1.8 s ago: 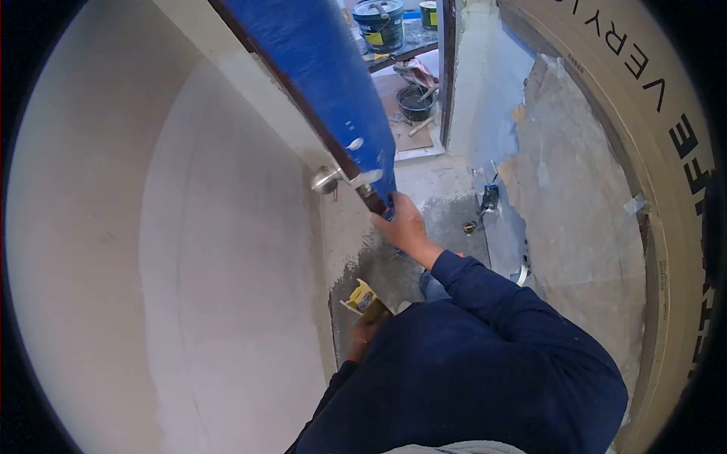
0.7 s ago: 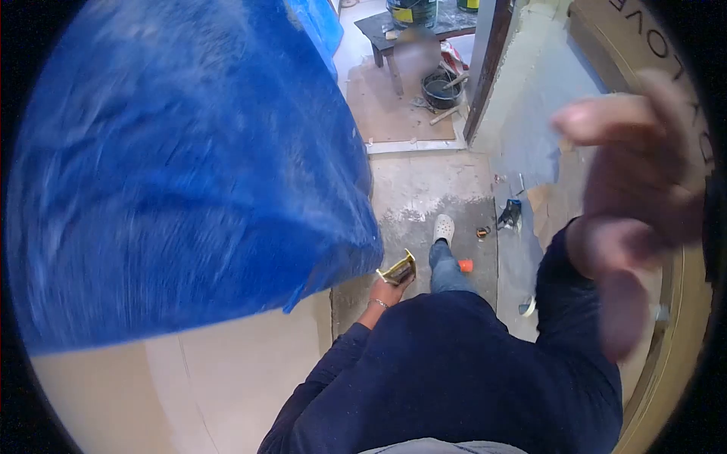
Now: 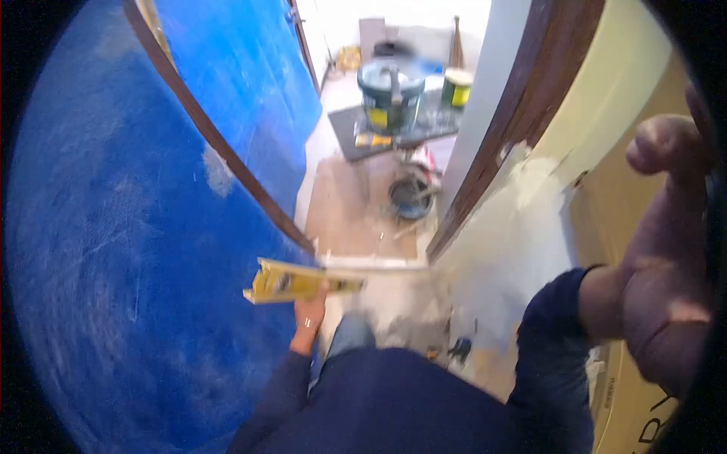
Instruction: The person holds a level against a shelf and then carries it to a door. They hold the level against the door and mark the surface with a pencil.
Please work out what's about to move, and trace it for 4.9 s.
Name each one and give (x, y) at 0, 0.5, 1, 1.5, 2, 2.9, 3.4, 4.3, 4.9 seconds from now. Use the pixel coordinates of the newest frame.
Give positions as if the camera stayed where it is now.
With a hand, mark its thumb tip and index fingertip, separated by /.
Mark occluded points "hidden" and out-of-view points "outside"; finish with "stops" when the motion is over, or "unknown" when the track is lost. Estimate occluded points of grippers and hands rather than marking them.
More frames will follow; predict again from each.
long yellow spirit level: (307, 284) (283, 171) (264, 185) (263, 193) (271, 196) stops
left hand: (326, 283)/(319, 278) (287, 156)/(286, 167) (257, 163)/(268, 173) (263, 168)/(270, 174) (268, 28)/(267, 29) outside outside outside outside

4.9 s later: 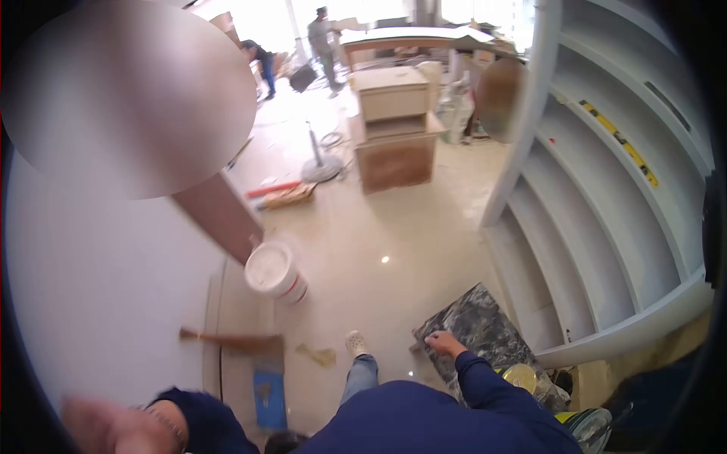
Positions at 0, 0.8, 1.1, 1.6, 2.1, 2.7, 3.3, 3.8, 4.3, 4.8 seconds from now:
short yellow spirit level: (622, 141) (622, 141) (622, 141) (620, 139) (620, 135) (617, 131) (618, 134) (618, 133) (606, 129) (510, 125)
left hand: (98, 393)/(93, 384) (360, 144)/(364, 145) (417, 171)/(419, 174) (420, 181)/(422, 184) (438, 181)/(439, 183) (443, 179)/(444, 181) (445, 184)/(444, 187) (447, 183)/(445, 186) (458, 176)/(457, 179) (505, 116)/(504, 123)
right hand: (428, 339)/(430, 339) (560, 198)/(563, 201) (621, 121)/(628, 121) (619, 132)/(627, 137) (619, 126)/(625, 129) (617, 125)/(622, 123) (619, 131)/(623, 127) (619, 130)/(623, 125) (607, 124)/(611, 121) (519, 120)/(519, 122)

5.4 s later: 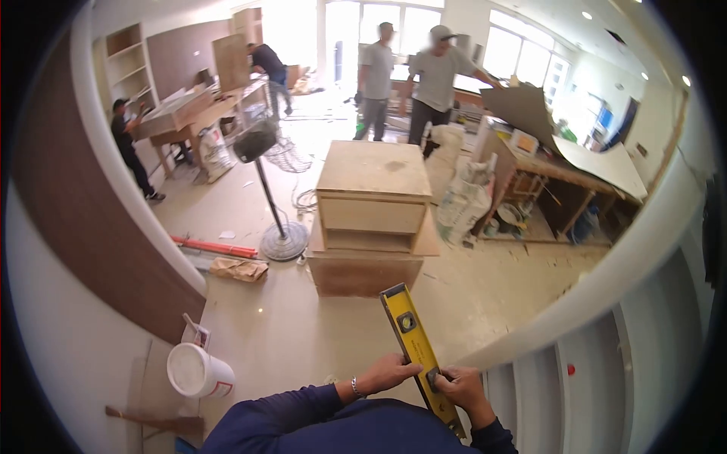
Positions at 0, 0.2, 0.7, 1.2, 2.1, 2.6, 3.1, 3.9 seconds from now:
short yellow spirit level: (423, 361) (382, 334) (258, 303) (197, 322) (173, 302) (140, 380) outside hidden
left hand: (421, 366)/(417, 370) (380, 337)/(380, 343) (249, 300)/(257, 309) (188, 329)/(192, 341) (171, 302)/(177, 306) (137, 380)/(145, 382) outside unknown
right hand: (437, 376)/(437, 369) (399, 346)/(398, 343) (272, 299)/(274, 299) (200, 315)/(206, 317) (178, 290)/(181, 295) (138, 365)/(144, 368) outside unknown

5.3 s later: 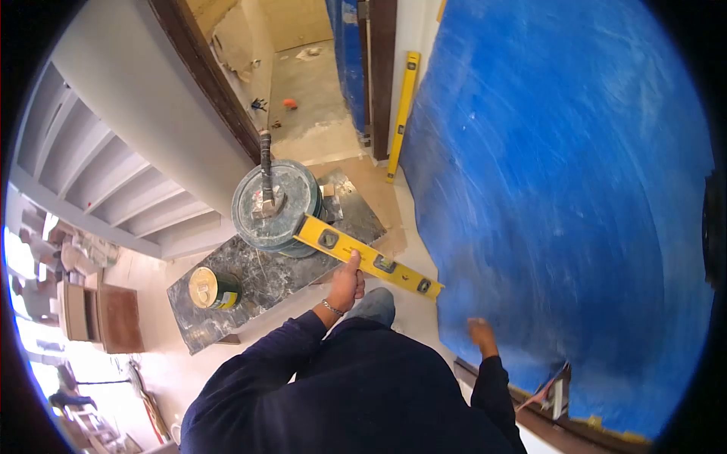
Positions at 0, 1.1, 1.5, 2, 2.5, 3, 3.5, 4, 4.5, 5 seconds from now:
short yellow spirit level: (375, 262) (374, 123) (365, 109) (344, 95) (330, 98) (334, 127) (334, 125) (339, 129) (340, 130) (317, 108)
left hand: (356, 250)/(357, 272) (345, 149)/(350, 153) (338, 118)/(343, 121) (305, 107)/(307, 110) (282, 114)/(284, 116) (282, 155)/(281, 158) (291, 165)/(290, 167) (282, 194)/(280, 196) (281, 193)/(278, 195) (287, 130)/(285, 132)
right hand: (468, 323)/(471, 321) (375, 121)/(387, 130) (365, 107)/(377, 113) (342, 92)/(348, 101) (328, 96)/(333, 104) (334, 122)/(337, 126) (334, 121)/(336, 123) (339, 122)/(341, 124) (340, 124)/(341, 128) (316, 105)/(321, 111)

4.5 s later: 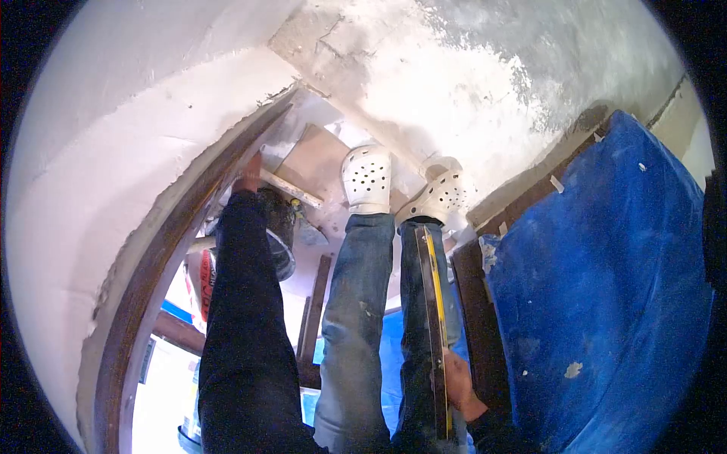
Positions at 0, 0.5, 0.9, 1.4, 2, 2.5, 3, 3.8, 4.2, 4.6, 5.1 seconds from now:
short yellow spirit level: (437, 335) (474, 362) hidden hidden hidden hidden hidden hidden hidden hidden hidden
left hand: (255, 151)/(249, 146) (325, 319)/(320, 295) unknown
right hand: (445, 352)/(431, 359) (483, 374)/(462, 371) unknown

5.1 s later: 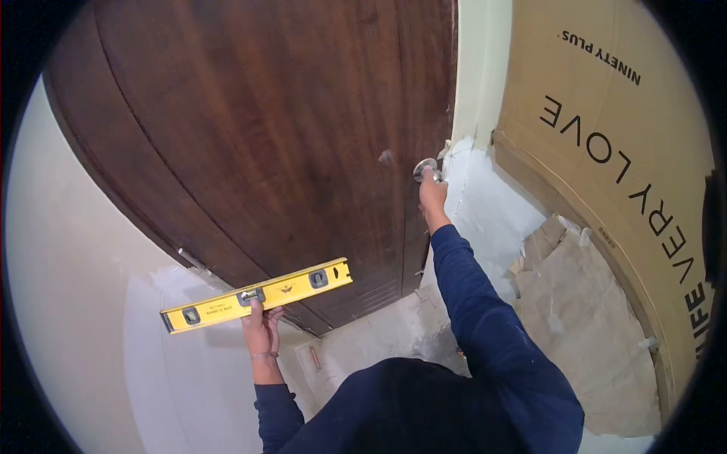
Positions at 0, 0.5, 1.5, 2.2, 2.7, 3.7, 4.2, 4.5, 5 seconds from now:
wooden door with blue tarp on one side: (295, 148) (299, 147) (276, 164) stops
short yellow spirit level: (253, 297) (243, 291) (229, 288) (228, 290) (228, 280) (228, 277) stops
left hand: (253, 299)/(259, 294) (240, 295)/(248, 288) (225, 296)/(238, 287) (202, 300)/(222, 290) (195, 299)/(206, 296) (196, 294)/(205, 289) stops
right hand: (428, 167)/(435, 179) (428, 163)/(432, 176) (326, 254)/(323, 247) (312, 241)/(312, 236) (303, 239)/(310, 234) (304, 232)/(314, 233) (308, 230)/(316, 229) stops

